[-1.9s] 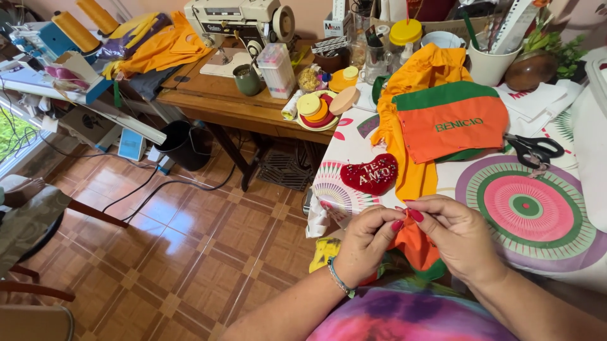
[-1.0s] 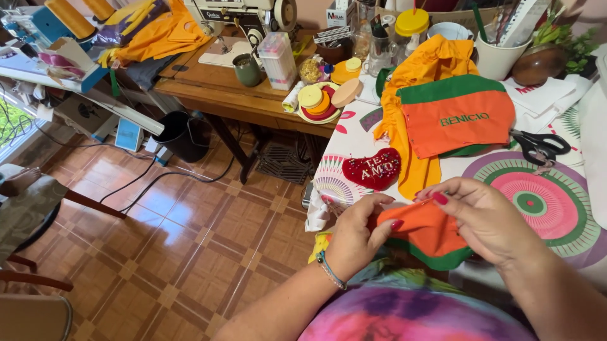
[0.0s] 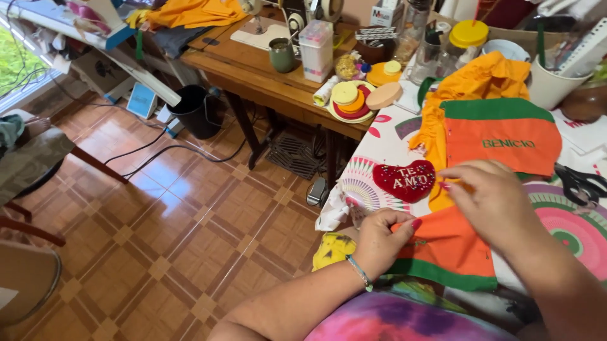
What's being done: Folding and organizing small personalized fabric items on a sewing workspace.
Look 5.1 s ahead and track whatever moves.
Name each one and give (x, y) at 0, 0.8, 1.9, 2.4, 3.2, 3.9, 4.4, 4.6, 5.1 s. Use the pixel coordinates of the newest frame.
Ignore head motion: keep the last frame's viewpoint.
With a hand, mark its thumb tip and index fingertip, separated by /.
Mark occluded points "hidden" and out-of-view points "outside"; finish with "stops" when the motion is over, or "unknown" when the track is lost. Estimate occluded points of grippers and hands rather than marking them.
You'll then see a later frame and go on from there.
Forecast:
orange embroidered fabric piece with green band: (446, 248) (431, 252) (414, 259) (416, 259) (426, 260) (428, 257) (424, 257) (434, 259) (467, 271)
left hand: (416, 221)/(415, 230) (413, 226)/(410, 234) (399, 234)/(400, 245) (396, 237)/(397, 239) (402, 232)/(413, 231) (397, 240)/(404, 244) (393, 239)/(405, 237) (400, 239)/(412, 238) (443, 254)/(458, 245)
right hand: (449, 185)/(442, 174) (436, 201)/(430, 194) (417, 235)/(415, 236) (419, 235)/(415, 232) (424, 234)/(421, 232) (392, 177)/(384, 172) (387, 173)/(384, 172) (403, 164)/(397, 158) (487, 233)/(485, 224)

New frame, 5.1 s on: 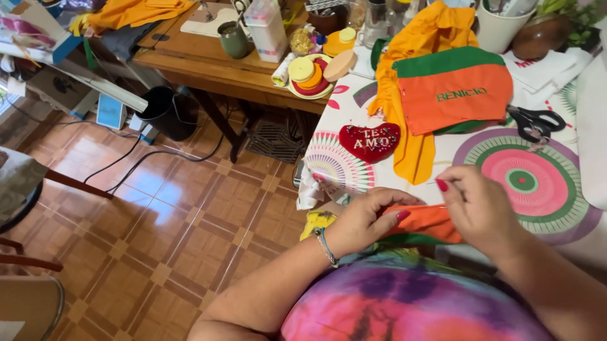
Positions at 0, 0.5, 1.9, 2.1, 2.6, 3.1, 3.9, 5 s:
orange embroidered fabric piece with green band: (427, 224) (454, 222) (444, 230) (442, 231) (442, 234) (441, 232) (443, 231) (390, 239)
left hand: (404, 212)/(417, 202) (411, 211)/(414, 214) (397, 214)/(391, 232) (396, 214)/(392, 234) (400, 219)/(395, 233) (396, 220)/(404, 222) (393, 216)/(403, 219) (380, 215)/(384, 211)
right hand: (446, 186)/(445, 177) (445, 160)/(442, 159) (413, 207)/(415, 208) (413, 213)/(413, 214) (410, 216)/(411, 217) (417, 212)/(413, 212) (421, 213)/(400, 192) (400, 216)/(396, 214)

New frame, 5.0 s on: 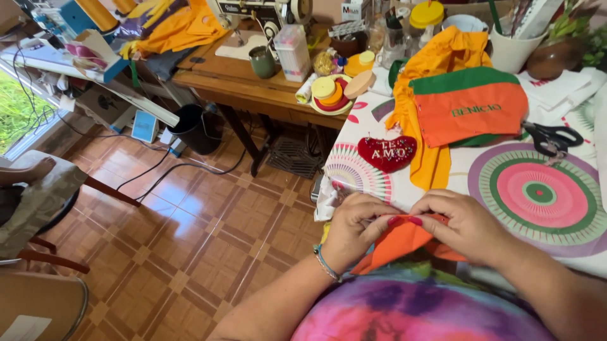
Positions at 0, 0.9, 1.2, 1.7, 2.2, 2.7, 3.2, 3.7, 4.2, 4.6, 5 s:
orange embroidered fabric piece with green band: (406, 242) (402, 239) (401, 245) (402, 256) (424, 244) (426, 237) (402, 228) (385, 215) (393, 220) (397, 223) (397, 224)
left hand: (396, 217)/(400, 214) (393, 216)/(398, 221) (399, 224)/(403, 229) (406, 238)/(405, 234) (393, 246)/(401, 224) (418, 217)/(420, 204) (372, 199)/(374, 199) (356, 188)/(360, 188) (366, 189)/(368, 190) stops
right hand: (416, 221)/(412, 220) (414, 226)/(411, 221) (414, 234)/(413, 230) (416, 241)/(410, 233) (436, 218)/(436, 216) (430, 212)/(428, 209) (394, 156)/(389, 152) (371, 146)/(364, 143) (372, 145)/(364, 146) (372, 142)/(365, 144) (386, 123)/(381, 116)

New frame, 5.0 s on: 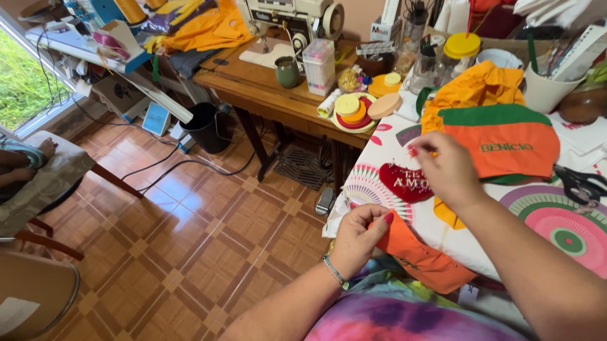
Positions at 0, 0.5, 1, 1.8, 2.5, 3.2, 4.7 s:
orange embroidered fabric piece with green band: (422, 258) (428, 253) (425, 252) (437, 260) (455, 265) (464, 264) (465, 257)
left hand: (391, 215)/(395, 214) (404, 214)/(407, 213) (409, 214)/(412, 213) (427, 221)/(431, 223) (439, 228)/(440, 230) (444, 230)/(454, 228) (429, 239)/(426, 222)
right hand: (418, 150)/(413, 142) (427, 202)/(423, 201) (426, 211)/(426, 209) (433, 221)/(436, 224) (456, 222)/(460, 222) (460, 229)/(464, 213) (480, 223)/(479, 221)

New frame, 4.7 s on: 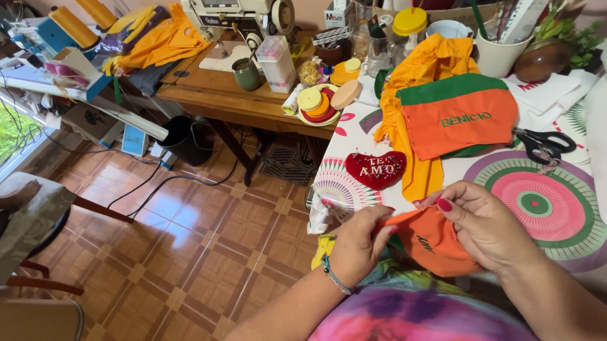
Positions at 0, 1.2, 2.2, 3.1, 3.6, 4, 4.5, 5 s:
orange embroidered fabric piece with green band: (430, 241) (406, 241) (390, 233) (382, 226) (408, 246) (413, 249) (405, 252) (410, 256)
left hand: (393, 229)/(388, 212) (361, 216)/(370, 200) (364, 211)/(364, 217) (362, 206)/(358, 221) (396, 225)/(401, 225) (395, 228)/(399, 237) (393, 229)/(396, 235) (397, 238)/(408, 236)
right hand: (441, 204)/(441, 202) (422, 203)/(421, 202) (392, 189)/(391, 191) (380, 152)/(375, 148) (417, 207)/(415, 208) (421, 220)/(419, 219) (416, 231)/(420, 237) (426, 239)/(424, 235)

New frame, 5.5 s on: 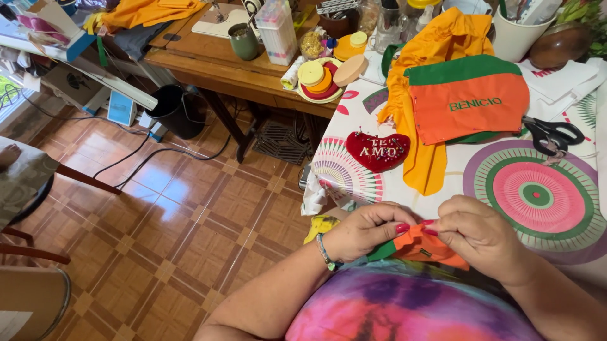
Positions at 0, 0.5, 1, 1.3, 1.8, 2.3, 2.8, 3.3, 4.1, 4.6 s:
orange embroidered fabric piece with green band: (419, 246) (426, 237) (416, 231) (410, 225) (396, 218) (397, 218) (395, 218) (385, 222) (387, 231) (393, 229)
left hand: (403, 227)/(416, 227) (401, 235)/(412, 212) (382, 219)/(384, 206) (373, 204)/(373, 201) (365, 197)/(365, 195) (366, 197)/(364, 195) (365, 199)/(364, 193) (374, 203)/(377, 201) (376, 205)/(378, 206) (379, 209)/(385, 210)
right hand: (435, 230)/(434, 228) (444, 220)/(439, 218) (441, 221)/(444, 220) (424, 199)/(432, 201) (377, 165)/(366, 155) (358, 136)/(347, 133) (356, 133)/(352, 131) (393, 194)/(392, 195) (401, 211)/(398, 204) (402, 214)/(402, 213)

